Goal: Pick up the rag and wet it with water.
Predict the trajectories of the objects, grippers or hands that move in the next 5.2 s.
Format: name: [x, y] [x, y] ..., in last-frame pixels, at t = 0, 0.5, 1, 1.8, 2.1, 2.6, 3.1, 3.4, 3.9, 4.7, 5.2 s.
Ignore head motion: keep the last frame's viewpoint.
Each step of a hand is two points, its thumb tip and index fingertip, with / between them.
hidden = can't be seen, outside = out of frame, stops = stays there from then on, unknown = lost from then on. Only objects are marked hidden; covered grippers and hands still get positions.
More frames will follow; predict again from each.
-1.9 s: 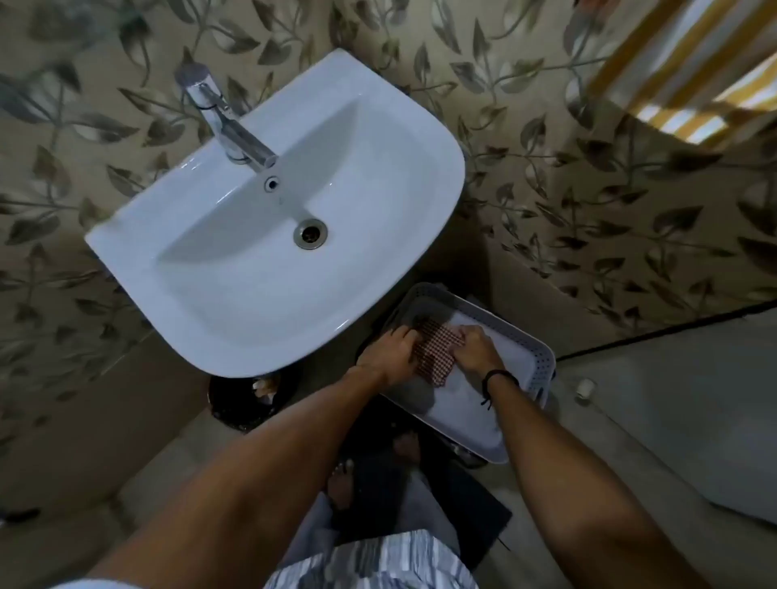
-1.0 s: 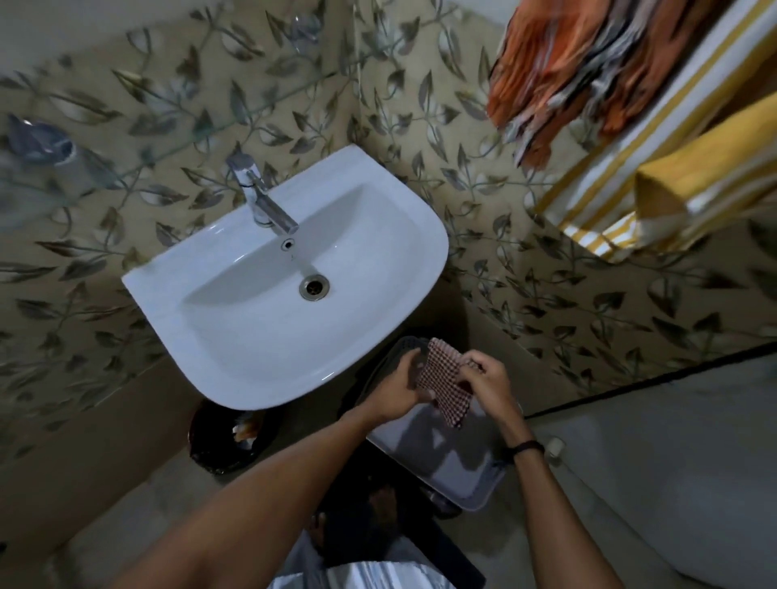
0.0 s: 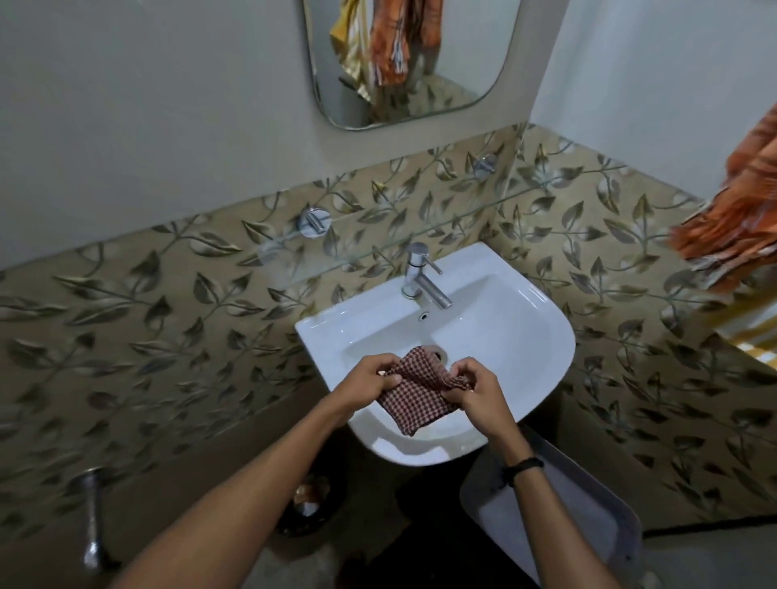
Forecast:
red and white checkered rag: [418, 389] [400, 383] [399, 344] [391, 297] [403, 302] [403, 304] [403, 305] [404, 303] stops
left hand: [396, 381]/[407, 376] [385, 366]/[399, 360] [389, 329]/[392, 323] [396, 306]/[383, 286] [409, 311]/[390, 282] [402, 314]/[392, 280] [403, 317]/[392, 281] [405, 318]/[398, 273] [409, 317]/[399, 277] [417, 304]/[396, 281] [411, 299]/[403, 281]
right hand: [450, 400]/[452, 383] [413, 382]/[418, 356] [411, 339]/[417, 336] [405, 295]/[407, 294] [442, 302]/[443, 298] [441, 298]/[441, 294] stops

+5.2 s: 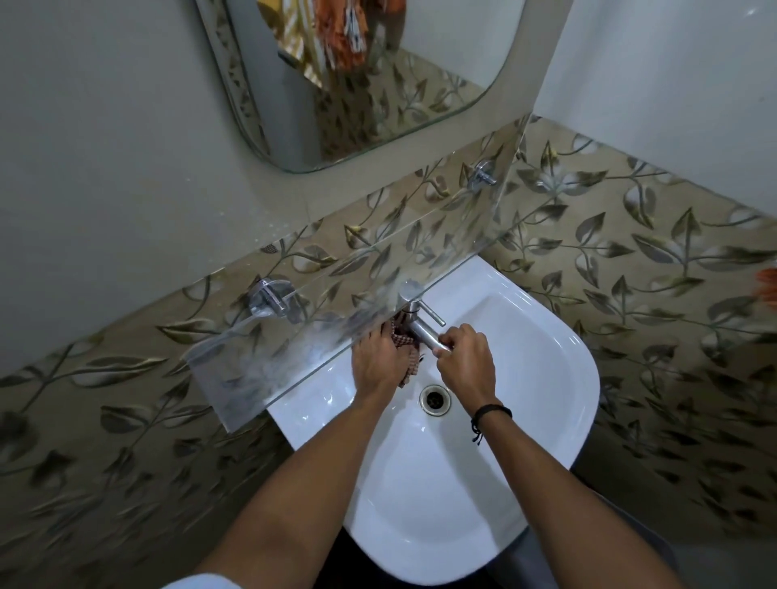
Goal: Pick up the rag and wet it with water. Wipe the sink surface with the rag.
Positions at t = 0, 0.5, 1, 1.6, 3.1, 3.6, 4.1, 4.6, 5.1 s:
red and white checkered rag: [402, 349] [391, 353] [365, 377] [358, 381] [325, 404] [319, 407] [315, 408] [323, 414] [322, 419]
left hand: [405, 349]/[391, 324] [396, 359]/[383, 327] [374, 387]/[360, 348] [370, 391]/[351, 350] [341, 418]/[314, 379] [333, 419]/[303, 379] [327, 420]/[297, 381] [334, 426]/[306, 386] [335, 433]/[303, 392]
right hand: [440, 345]/[442, 344] [438, 345]/[442, 344] [438, 347]/[444, 345] [435, 348]/[443, 347] [434, 348]/[441, 346] [447, 357]/[441, 344] stops

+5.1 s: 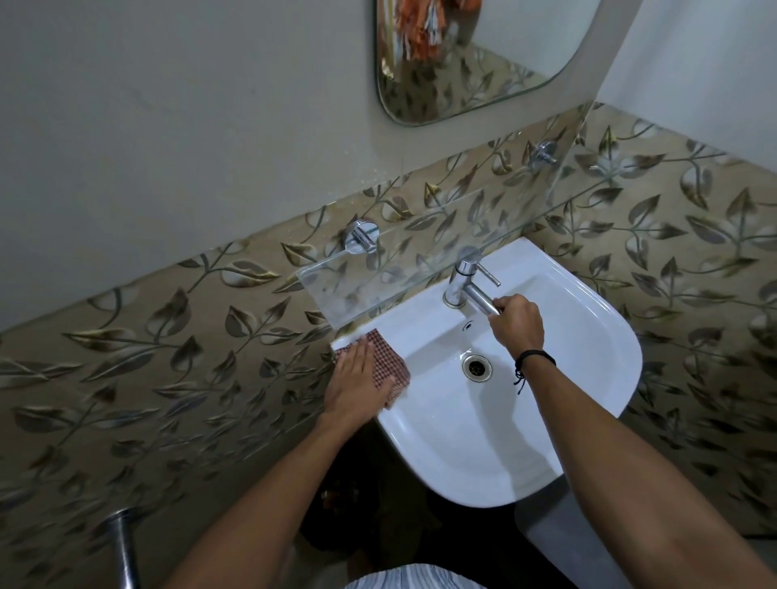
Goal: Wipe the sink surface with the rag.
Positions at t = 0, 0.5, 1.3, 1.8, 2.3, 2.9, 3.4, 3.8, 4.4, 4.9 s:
red and white checkered rag: [381, 361] [376, 356] [375, 350] [374, 351] [382, 371] [393, 391] [421, 448] [381, 378] [407, 426] [391, 410]
left hand: [392, 373]/[365, 337] [379, 361]/[357, 332] [386, 365]/[368, 331] [388, 365]/[365, 330] [405, 388]/[378, 352] [420, 404]/[390, 364] [421, 423]/[411, 385] [374, 364]/[363, 334] [401, 401]/[387, 369] [383, 390]/[375, 363]
right hand: [501, 319]/[493, 304] [499, 319]/[493, 304] [498, 321]/[492, 310] [496, 319]/[494, 308] [498, 319]/[495, 305] [494, 318]/[495, 306] [495, 318]/[494, 306] [495, 320]/[492, 310] [489, 337]/[496, 317] [401, 416]/[397, 408]

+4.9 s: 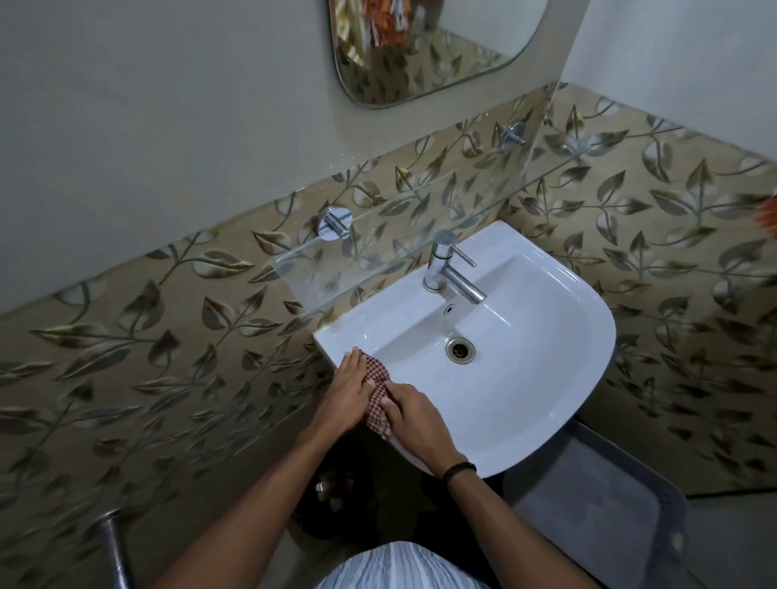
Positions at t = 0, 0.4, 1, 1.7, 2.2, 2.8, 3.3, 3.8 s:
red and white checkered rag: [376, 395] [372, 400] [391, 412] [468, 436] [488, 436] [530, 426] [551, 412] [562, 402]
left hand: [368, 376]/[359, 350] [363, 345]/[366, 330] [393, 352]/[386, 321] [405, 365]/[391, 332] [417, 379]/[403, 343] [469, 429]/[458, 379] [491, 453]/[484, 399] [508, 454]/[497, 401]
right hand: [386, 399]/[382, 392] [385, 399]/[387, 382] [403, 411]/[400, 398] [463, 438]/[465, 436] [488, 446]/[519, 436] [530, 436]/[567, 439] [552, 420]/[569, 429] [563, 407]/[571, 418]

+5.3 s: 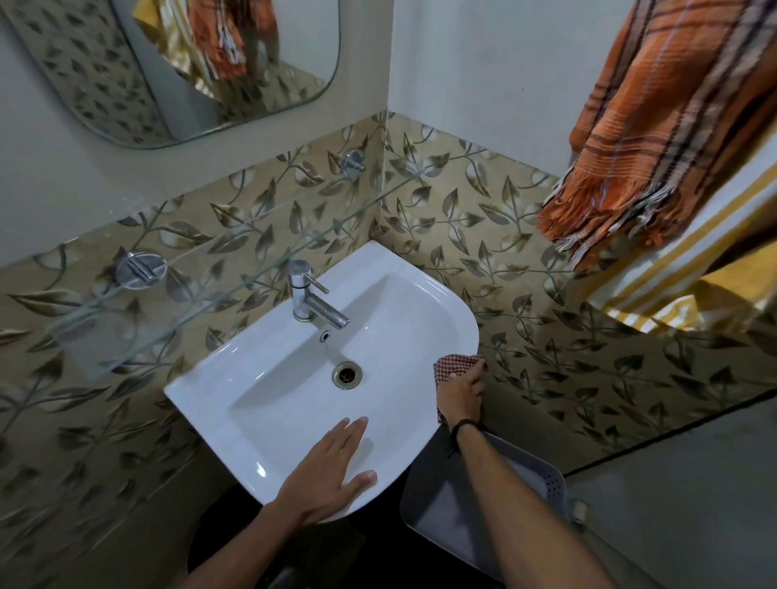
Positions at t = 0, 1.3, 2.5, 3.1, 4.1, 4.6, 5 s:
red and white checkered rag: [453, 373] [443, 392] [452, 371] [459, 356] [460, 349] [460, 342] [460, 337]
left hand: [376, 471]/[365, 417] [410, 478]/[418, 438] [427, 472]/[428, 425] [427, 469]/[428, 424] [391, 308]/[386, 302] [379, 297]/[375, 285] [377, 290]/[374, 269]
right hand: [457, 376]/[485, 363] [432, 397]/[465, 374] [458, 361]/[465, 346] [466, 349]/[467, 333] [460, 342]/[469, 324] [465, 339]/[467, 318] [463, 339]/[463, 323]

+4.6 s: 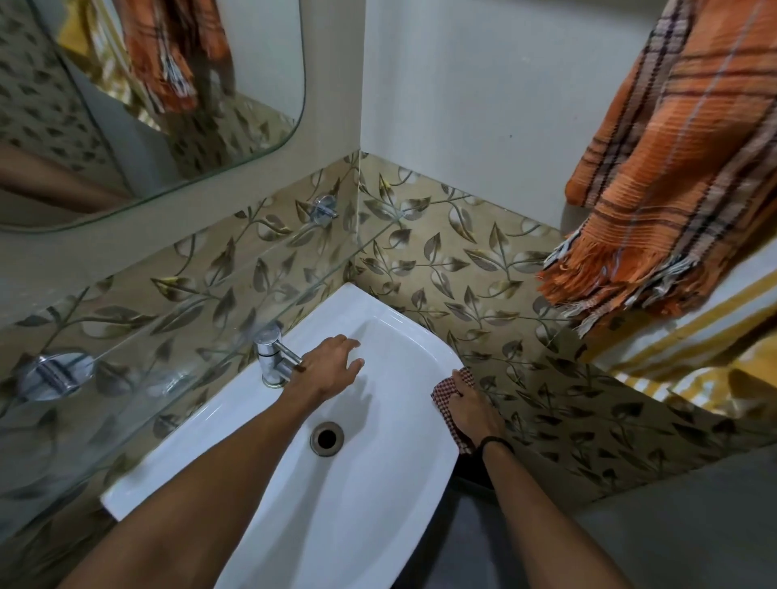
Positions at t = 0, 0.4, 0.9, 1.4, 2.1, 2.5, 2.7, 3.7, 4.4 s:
red and white checkered rag: [452, 398] [451, 392] [444, 361] [437, 354] [432, 363] [409, 330] [414, 342] [385, 322] [375, 315]
left hand: [360, 357]/[355, 342] [358, 351]/[353, 325] [358, 354]/[352, 328] [356, 355]/[350, 331] [353, 355]/[348, 335] [352, 354]/[348, 331] [352, 354]/[348, 331] [350, 354]/[346, 335] [350, 365]/[344, 357]
right hand: [457, 396]/[457, 370] [454, 395]/[453, 375] [440, 390]/[435, 349] [437, 372]/[430, 342] [438, 392]/[431, 355] [418, 343]/[420, 312] [426, 372]/[417, 340] [389, 336]/[387, 311] [376, 320]/[371, 304]

